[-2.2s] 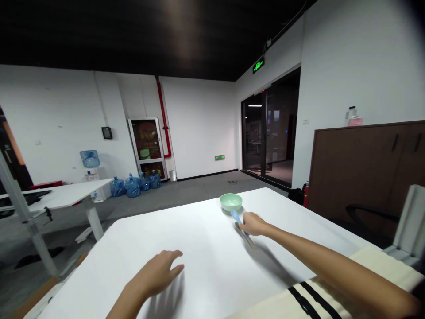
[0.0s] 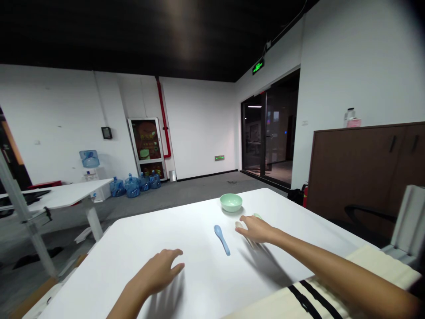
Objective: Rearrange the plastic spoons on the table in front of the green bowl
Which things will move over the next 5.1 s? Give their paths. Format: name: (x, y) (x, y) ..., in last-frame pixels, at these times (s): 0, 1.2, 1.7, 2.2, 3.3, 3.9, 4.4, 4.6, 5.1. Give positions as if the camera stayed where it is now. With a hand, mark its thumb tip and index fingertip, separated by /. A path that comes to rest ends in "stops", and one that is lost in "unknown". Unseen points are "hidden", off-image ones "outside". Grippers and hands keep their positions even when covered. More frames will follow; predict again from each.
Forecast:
beige plastic spoon: (243, 231) (243, 231) (243, 231) (243, 231) hidden (234, 206) (232, 204) (232, 205) (234, 208)
right hand: (237, 228)/(241, 222) (247, 229)/(249, 224) (247, 229)/(249, 225) (243, 223)/(249, 226) unknown

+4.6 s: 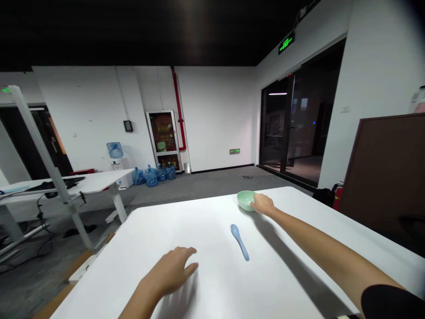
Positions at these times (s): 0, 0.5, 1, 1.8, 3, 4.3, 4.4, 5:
beige plastic spoon: (252, 205) (255, 208) (255, 207) (255, 207) (251, 205) (295, 217) (295, 218) (297, 221)
right hand: (254, 203)/(256, 203) (258, 210)/(265, 214) (263, 226)/(266, 221) (265, 229)/(268, 222) (248, 204)/(257, 208) (293, 215)/(300, 221) (294, 215)/(301, 222) (296, 218)/(301, 223)

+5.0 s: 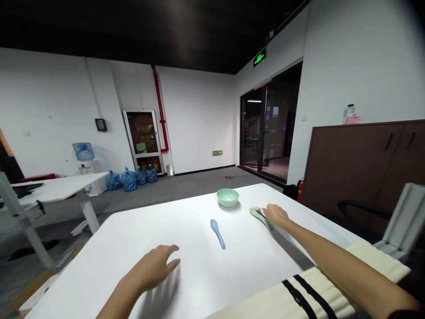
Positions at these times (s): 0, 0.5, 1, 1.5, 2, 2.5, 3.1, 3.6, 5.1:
green plastic spoon: (260, 218) (260, 218) (260, 218) (260, 218) (259, 216) (254, 218) (246, 223) stops
right hand: (264, 209)/(268, 213) (272, 222)/(272, 219) (274, 227)/(273, 223) (270, 220)/(270, 219) (263, 222)/(261, 214) (260, 223)/(259, 216) (250, 228)/(252, 225) (250, 229)/(252, 226) (243, 217)/(245, 210)

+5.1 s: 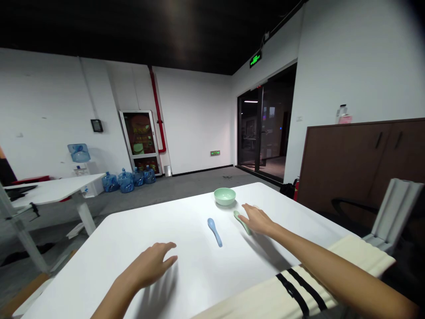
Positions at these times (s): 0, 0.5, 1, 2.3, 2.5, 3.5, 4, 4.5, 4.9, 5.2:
beige plastic spoon: (256, 210) (256, 210) (256, 210) (256, 210) (256, 210) (251, 200) (227, 195) (226, 198) stops
right hand: (239, 215)/(241, 207) (241, 212)/(242, 211) (241, 214)/(242, 210) (249, 200)/(251, 200) (257, 208)/(264, 208) (254, 207)/(257, 207) (230, 197)/(233, 197) (225, 197)/(230, 201) (234, 203)/(238, 200) (235, 212)/(237, 205)

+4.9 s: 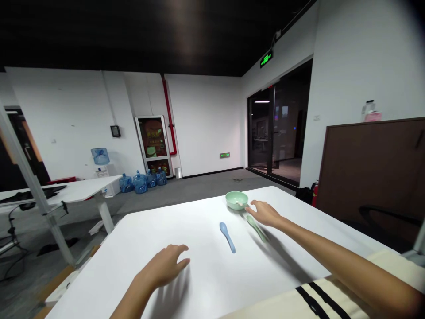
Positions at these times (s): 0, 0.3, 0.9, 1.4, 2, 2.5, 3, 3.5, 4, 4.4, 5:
beige plastic spoon: (240, 206) (240, 206) (240, 206) (237, 203) (235, 202) (232, 199) (232, 222) (235, 226) (235, 230) (235, 235) (235, 235)
right hand: (247, 207)/(251, 204) (249, 217)/(251, 210) (250, 215)/(253, 213) (237, 200)/(243, 202) (235, 203)/(239, 203) (236, 199)/(241, 204) (233, 218)/(240, 227) (236, 229)/(240, 232) unknown

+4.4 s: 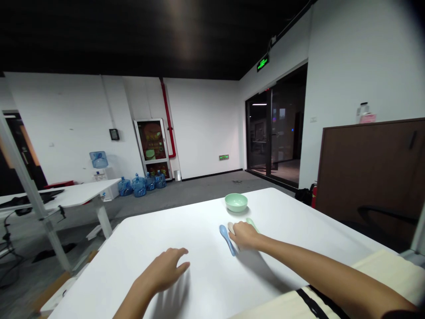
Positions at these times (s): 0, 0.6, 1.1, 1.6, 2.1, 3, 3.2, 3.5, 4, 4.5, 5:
blue plastic spoon: (227, 239) (225, 239) (228, 228) (264, 220) (271, 222) (272, 224) (272, 224) (272, 224) (271, 229) stops
right hand: (232, 234)/(236, 234) (227, 242)/(229, 237) (233, 231)/(238, 234) (267, 221)/(270, 222) (275, 225)/(276, 225) (275, 227)/(275, 225) (274, 227)/(275, 225) (271, 224)/(274, 225) (256, 211)/(262, 214) (247, 220)/(250, 214) (249, 223)/(251, 217)

